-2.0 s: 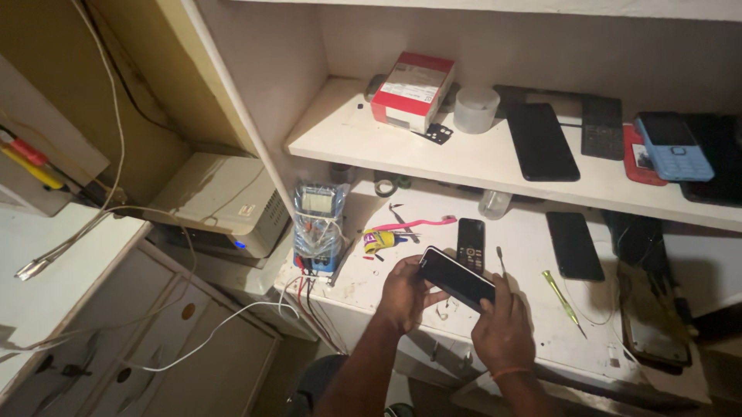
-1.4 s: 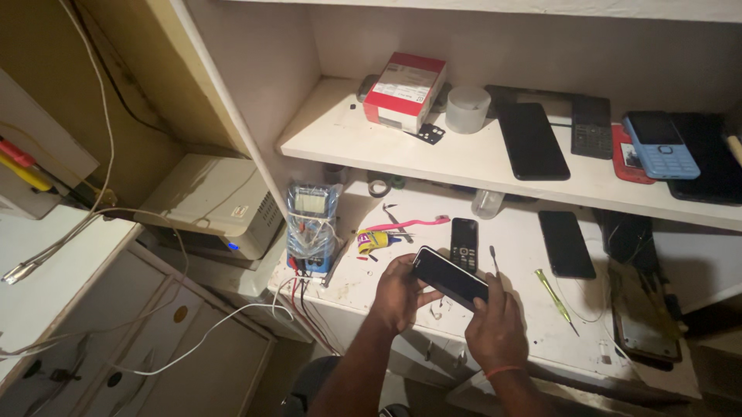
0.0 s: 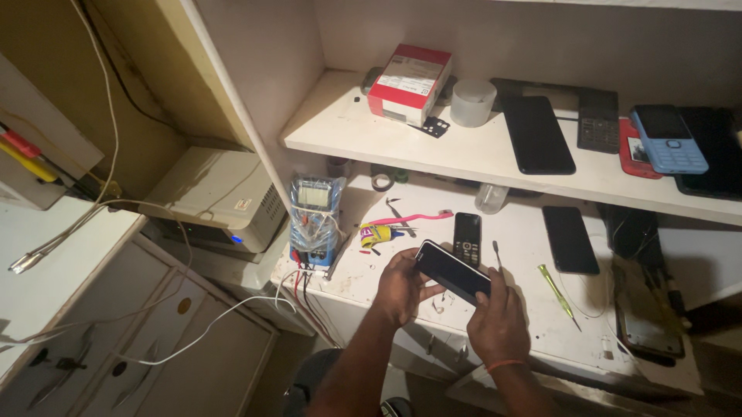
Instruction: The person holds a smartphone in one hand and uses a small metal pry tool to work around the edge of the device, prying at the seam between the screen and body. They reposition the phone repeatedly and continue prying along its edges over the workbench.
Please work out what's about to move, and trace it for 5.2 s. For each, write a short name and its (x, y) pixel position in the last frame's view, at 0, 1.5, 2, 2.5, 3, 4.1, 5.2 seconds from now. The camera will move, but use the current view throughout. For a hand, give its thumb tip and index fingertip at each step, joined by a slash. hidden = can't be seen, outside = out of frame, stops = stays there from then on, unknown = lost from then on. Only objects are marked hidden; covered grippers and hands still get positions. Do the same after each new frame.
left hand: (410, 254)/(425, 251) (409, 252)/(426, 251) (411, 252)/(427, 251) (411, 254)/(429, 251) (414, 252)/(435, 250) (407, 254)/(423, 254) (412, 262)/(412, 241)
right hand: (481, 296)/(495, 267) (481, 299)/(495, 269) (482, 297)/(495, 267) (482, 297)/(496, 268) (482, 298)/(496, 267) (482, 298)/(489, 269) (483, 275)/(482, 263)

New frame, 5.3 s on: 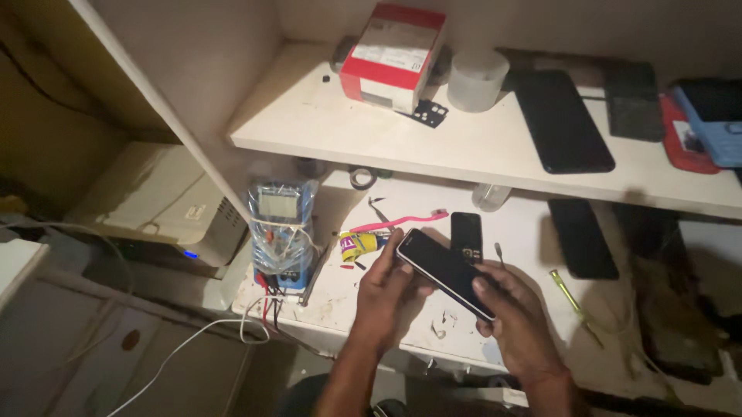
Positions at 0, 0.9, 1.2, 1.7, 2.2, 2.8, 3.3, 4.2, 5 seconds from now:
black smartphone with a light-colored rim: (448, 275) (451, 279) (451, 282) (438, 284) (436, 293) (434, 288) (428, 279) (453, 299) (452, 311)
left hand: (407, 267)/(403, 232) (422, 278)/(415, 230) (434, 288)/(410, 230) (437, 301)/(417, 224) (434, 307)/(414, 234) (431, 293)/(425, 249) (421, 259)/(433, 266) (467, 286)/(471, 278) (465, 292)/(475, 281)
right hand: (481, 285)/(476, 270) (445, 310)/(456, 281) (447, 312)/(457, 280) (445, 318)/(440, 298) (442, 312)/(437, 310) (443, 306)/(436, 306) (437, 299)/(435, 293) (466, 286)/(479, 246) (472, 272)/(486, 255)

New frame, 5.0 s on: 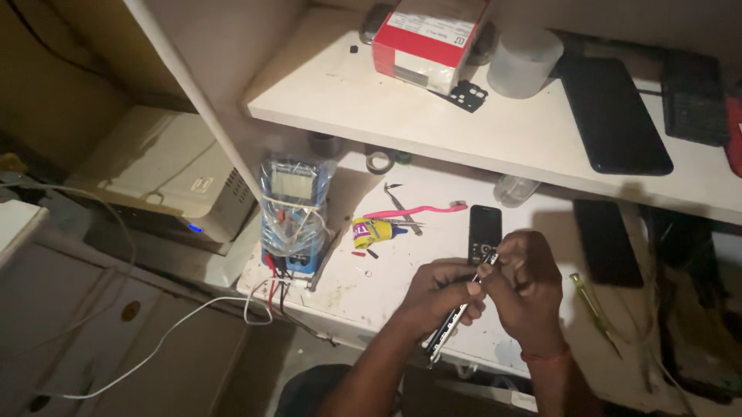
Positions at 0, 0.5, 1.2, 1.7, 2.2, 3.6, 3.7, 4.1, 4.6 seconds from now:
black smartphone with a light-colored rim: (460, 306) (457, 305) (446, 264) (448, 265) (454, 265) (469, 252) (459, 256) (447, 263) (456, 251)
left hand: (476, 287)/(486, 277) (471, 287)/(482, 277) (438, 237)/(459, 251) (447, 246)/(436, 225) (455, 247)/(458, 235) (443, 250)/(465, 230) (428, 242)/(454, 232) (416, 242)/(444, 239) (486, 280)/(440, 211)
right hand: (486, 268)/(503, 251) (486, 271)/(500, 255) (459, 263)/(460, 252) (450, 287)/(452, 246) (457, 284)/(461, 251) (450, 278)/(495, 233) (446, 277)/(484, 236) (446, 275)/(467, 247) (447, 272)/(467, 257)

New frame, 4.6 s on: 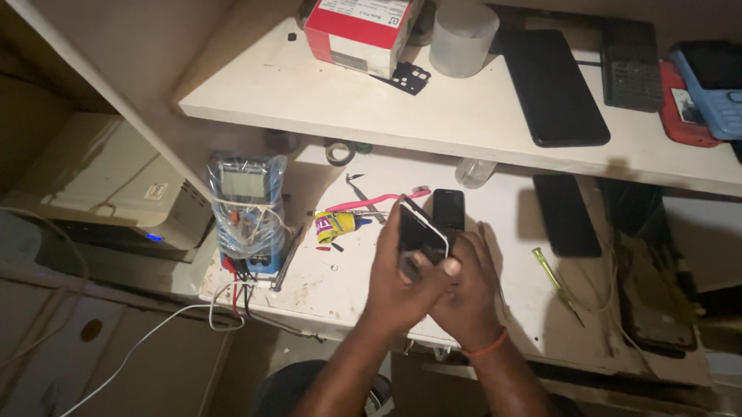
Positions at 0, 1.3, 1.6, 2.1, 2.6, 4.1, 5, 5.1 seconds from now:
black smartphone with a light-colored rim: (422, 237) (406, 285) (405, 285) (404, 287) (405, 289) (418, 271) (428, 274) (429, 275)
left hand: (452, 263)/(404, 198) (427, 296)/(445, 248) (422, 295)/(440, 255) (419, 297)/(439, 258) (420, 301)/(443, 261) (403, 255)/(415, 277) (416, 265)/(416, 283) (416, 267)/(417, 281)
right hand: (415, 259)/(433, 242) (436, 285)/(457, 256) (431, 285)/(456, 272) (431, 288)/(457, 271) (431, 289)/(454, 265) (436, 262)/(471, 250) (453, 269)/(477, 260) (455, 271)/(477, 261)

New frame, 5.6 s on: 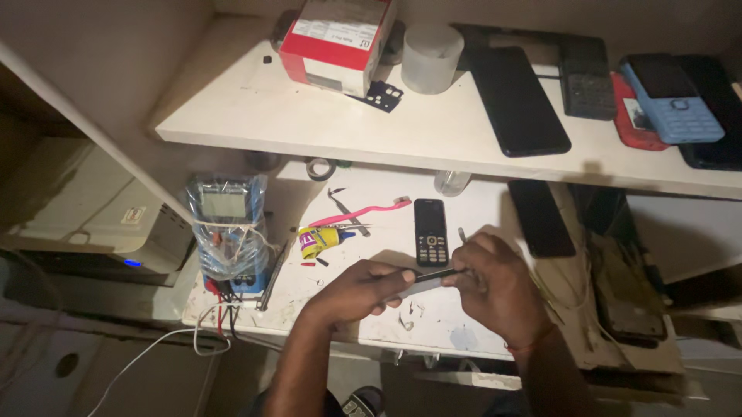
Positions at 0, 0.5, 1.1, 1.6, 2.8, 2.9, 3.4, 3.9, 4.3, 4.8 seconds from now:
black smartphone with a light-colored rim: (420, 284) (419, 282) (414, 286) (413, 288) (405, 249) (408, 251) (409, 255) (412, 268) (408, 268) (420, 265)
left hand: (411, 276)/(412, 291) (407, 274)/(407, 288) (407, 277)/(410, 286) (407, 279)/(407, 290) (356, 236)/(370, 237) (359, 236)/(374, 236) (366, 238)/(376, 232) (375, 243)/(382, 240) (375, 243)/(382, 241) (397, 249)/(404, 234)
right hand: (449, 278)/(452, 271) (428, 284)/(454, 267) (433, 284)/(442, 272) (432, 286)/(440, 277) (465, 244)/(451, 238) (466, 236)/(452, 231) (458, 247)/(447, 241) (429, 265)/(429, 256) (430, 261)/(429, 255) (438, 258)/(438, 248)

